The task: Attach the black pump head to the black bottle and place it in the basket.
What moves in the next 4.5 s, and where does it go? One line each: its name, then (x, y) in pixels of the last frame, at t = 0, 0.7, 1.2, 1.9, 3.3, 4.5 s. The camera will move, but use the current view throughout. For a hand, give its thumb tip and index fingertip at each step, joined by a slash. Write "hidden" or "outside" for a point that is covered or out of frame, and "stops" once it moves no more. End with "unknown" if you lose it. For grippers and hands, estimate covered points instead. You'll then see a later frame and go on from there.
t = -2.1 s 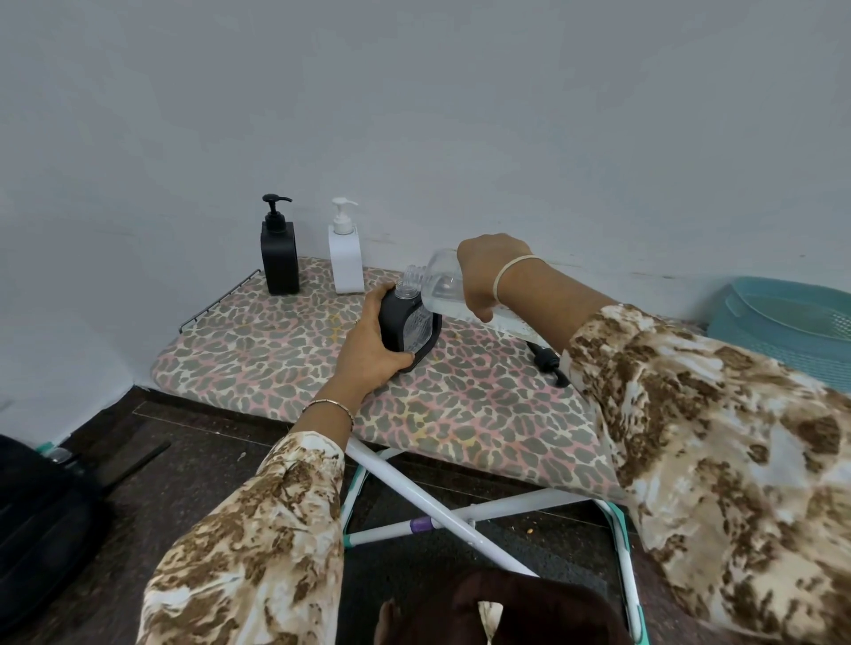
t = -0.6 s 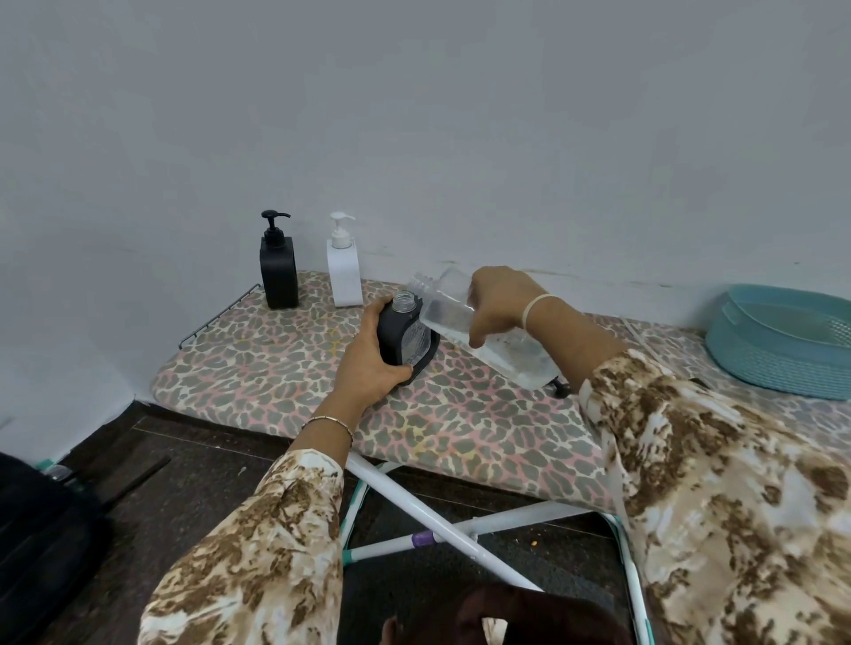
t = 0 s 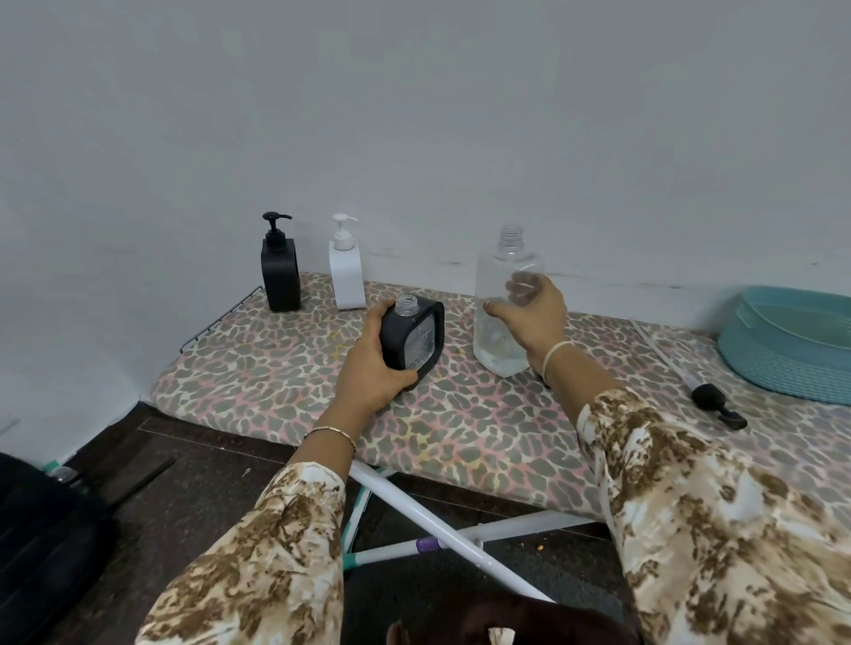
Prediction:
black square dispenser bottle with clear window: (412, 339) (415, 339) (430, 348) (486, 368) (531, 388) (526, 389)
tall transparent bottle: (507, 309) (517, 308) (524, 302) stops
black pump head: hidden hidden (561, 380) (575, 376) (657, 264) (558, 337)
left hand: (419, 373)/(395, 300) (427, 362)/(398, 300) (437, 371)/(411, 308) (487, 394)/(466, 348) (526, 420)/(508, 361) (528, 418)/(508, 361)
right hand: (485, 302)/(512, 277) (493, 337)/(550, 291) (548, 386)/(581, 357) (552, 375)/(571, 366) (606, 255)/(626, 237) (526, 337)/(542, 332)

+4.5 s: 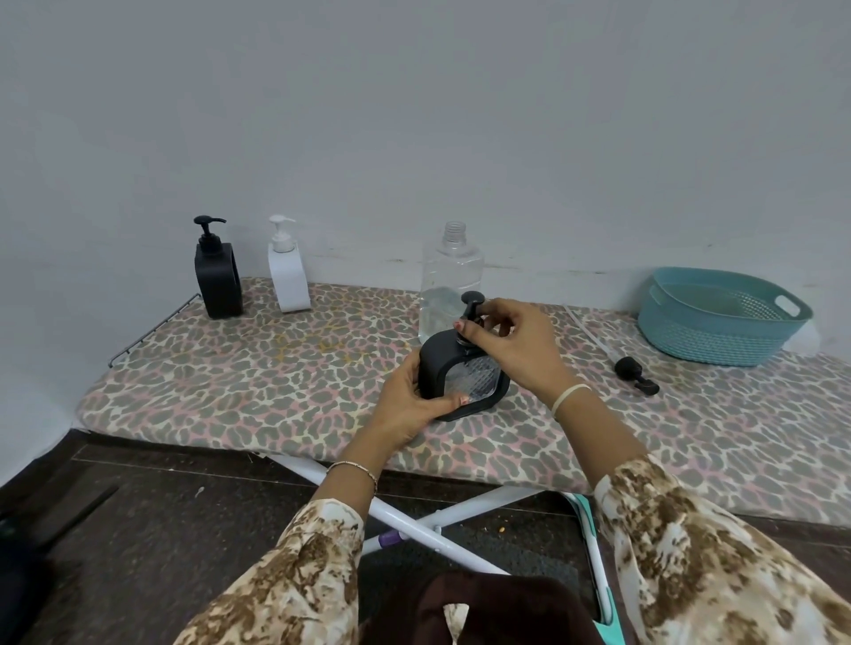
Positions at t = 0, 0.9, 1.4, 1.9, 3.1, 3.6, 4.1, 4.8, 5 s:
black square dispenser bottle with clear window: (464, 374) (463, 374) (462, 373) (461, 374) (454, 372) (472, 364) (498, 358) (678, 263) (724, 265)
black pump head: (471, 317) (473, 317) (474, 316) (473, 315) (474, 312) (486, 321) (529, 326) (770, 182) (804, 186)
left hand: (467, 400)/(447, 349) (466, 401)/(446, 349) (466, 399)/(446, 348) (466, 399)/(446, 348) (472, 395)/(448, 355) (493, 410)/(461, 379) (521, 436)/(497, 383) (695, 305)/(677, 268) (699, 307)/(688, 275)
right hand: (458, 323)/(472, 318) (470, 327)/(477, 313) (459, 328)/(467, 312) (450, 333)/(474, 316) (466, 316)/(475, 309) (450, 342)/(486, 330) (494, 373)/(517, 351) (716, 237)/(735, 225) (758, 233)/(778, 223)

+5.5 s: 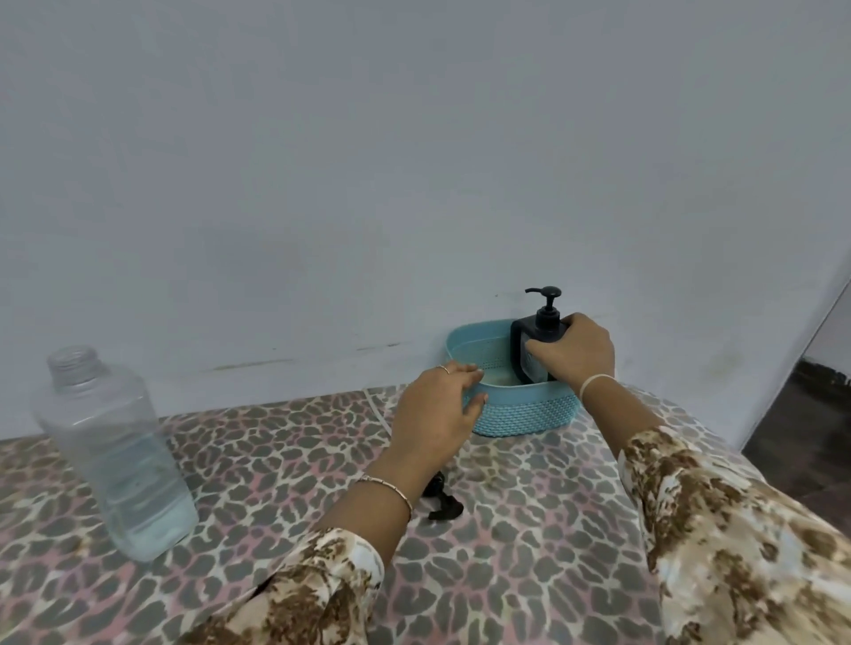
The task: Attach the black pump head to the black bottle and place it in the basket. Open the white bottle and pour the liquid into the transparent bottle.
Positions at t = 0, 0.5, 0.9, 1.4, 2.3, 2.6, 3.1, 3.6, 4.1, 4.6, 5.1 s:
black pump head: (549, 307) (556, 318) (555, 316) (548, 325) stops
white square dispenser bottle: outside outside outside outside outside outside outside outside (35, 596) (68, 589) (72, 600)
left hand: (486, 388)/(484, 363) (481, 384)/(483, 360) (481, 433)/(478, 362) (352, 513)/(350, 461) outside outside outside outside outside (30, 613)/outside outside
right hand: (529, 341)/(552, 338) (533, 344)/(577, 334) (524, 351)/(569, 333) (366, 449)/(390, 398) outside outside outside outside outside outside outside

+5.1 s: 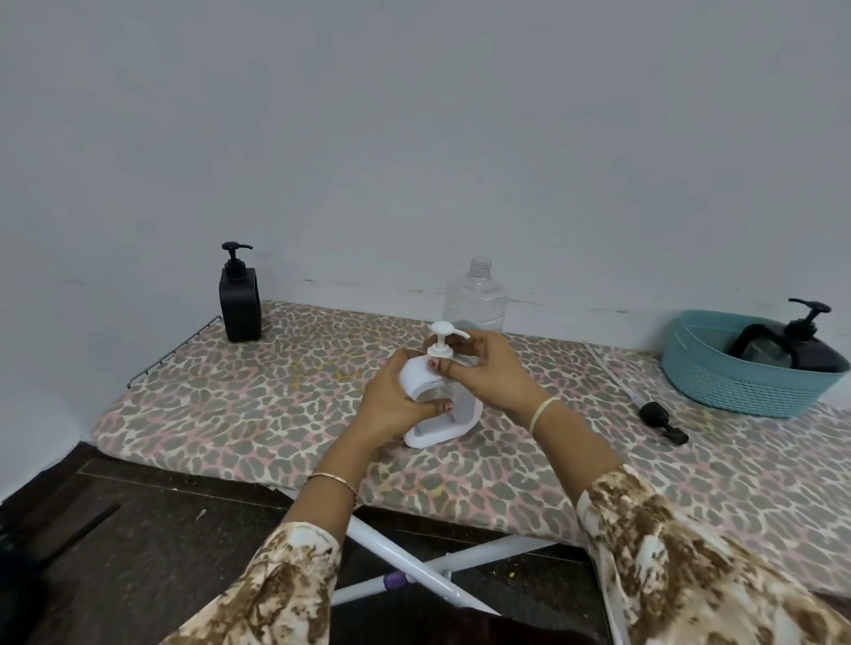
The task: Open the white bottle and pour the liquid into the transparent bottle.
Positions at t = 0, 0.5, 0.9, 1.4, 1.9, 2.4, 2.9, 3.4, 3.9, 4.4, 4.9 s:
tall transparent bottle: (475, 309) (475, 309) (475, 309) (475, 309) (475, 309) (475, 309) (475, 309) (475, 309) (475, 309) (475, 309) (467, 329)
white square dispenser bottle: (440, 400) (439, 402) (435, 402) (436, 401) (435, 402) (436, 402) (444, 396) (443, 393) (443, 391) (420, 383) (410, 363)
white pump head: (441, 340) (441, 342) (440, 341) (439, 341) (441, 339) (440, 336) (573, 285) (584, 396) (578, 410) stops
left hand: (459, 402)/(430, 366) (451, 400)/(428, 361) (452, 399)/(429, 365) (453, 398)/(429, 363) (452, 399)/(429, 361) (451, 400)/(427, 363) (455, 402)/(427, 367) (455, 397)/(421, 365) (456, 398)/(418, 364) (432, 392)/(396, 351) (421, 379)/(387, 333)
right hand: (429, 362)/(431, 346) (436, 363)/(441, 332) (423, 361)/(437, 332) (424, 359)/(441, 340) (423, 352)/(445, 338) (423, 351)/(436, 344) (559, 279)/(558, 287) (575, 393)/(593, 391) (562, 403)/(595, 395) (477, 345)/(523, 317) (440, 336)/(472, 317)

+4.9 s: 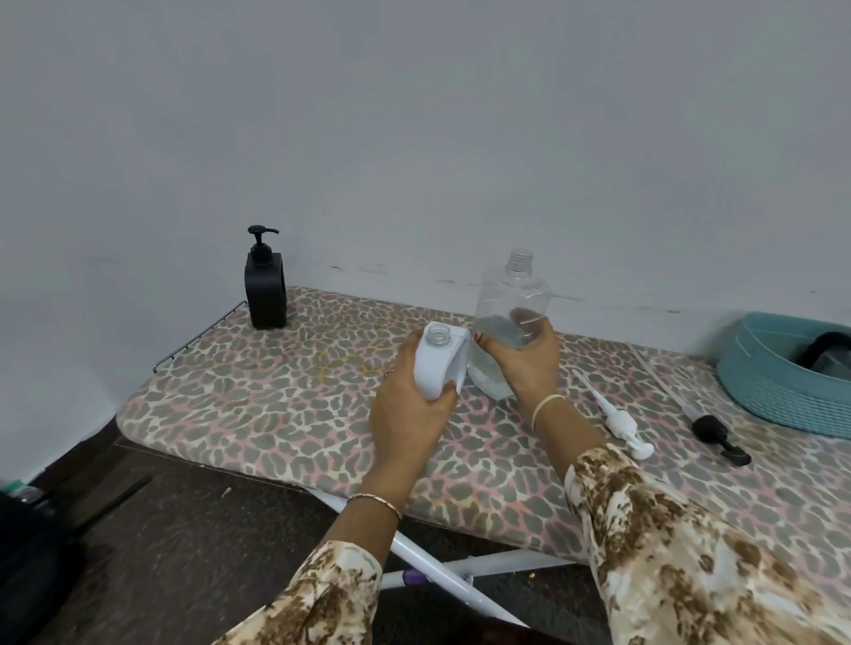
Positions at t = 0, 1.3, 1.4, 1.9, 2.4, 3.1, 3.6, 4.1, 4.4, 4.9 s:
tall transparent bottle: (507, 328) (542, 373) (542, 373) (556, 364) (562, 364) (570, 361) (581, 367) (590, 372) (598, 373) (603, 376)
left hand: (453, 379)/(418, 328) (452, 381)/(413, 329) (453, 382)/(413, 328) (452, 382)/(413, 329) (452, 383)/(415, 330) (452, 383)/(417, 330) (454, 387)/(421, 330) (454, 393)/(424, 330) (454, 394)/(424, 330) (450, 408)/(423, 333)
right hand: (475, 333)/(510, 313) (538, 373)/(517, 321) (539, 370)/(517, 320) (554, 350)/(519, 310) (554, 342)/(522, 310) (553, 334)/(518, 308) (552, 331)/(518, 308) (551, 330)/(525, 317) stops

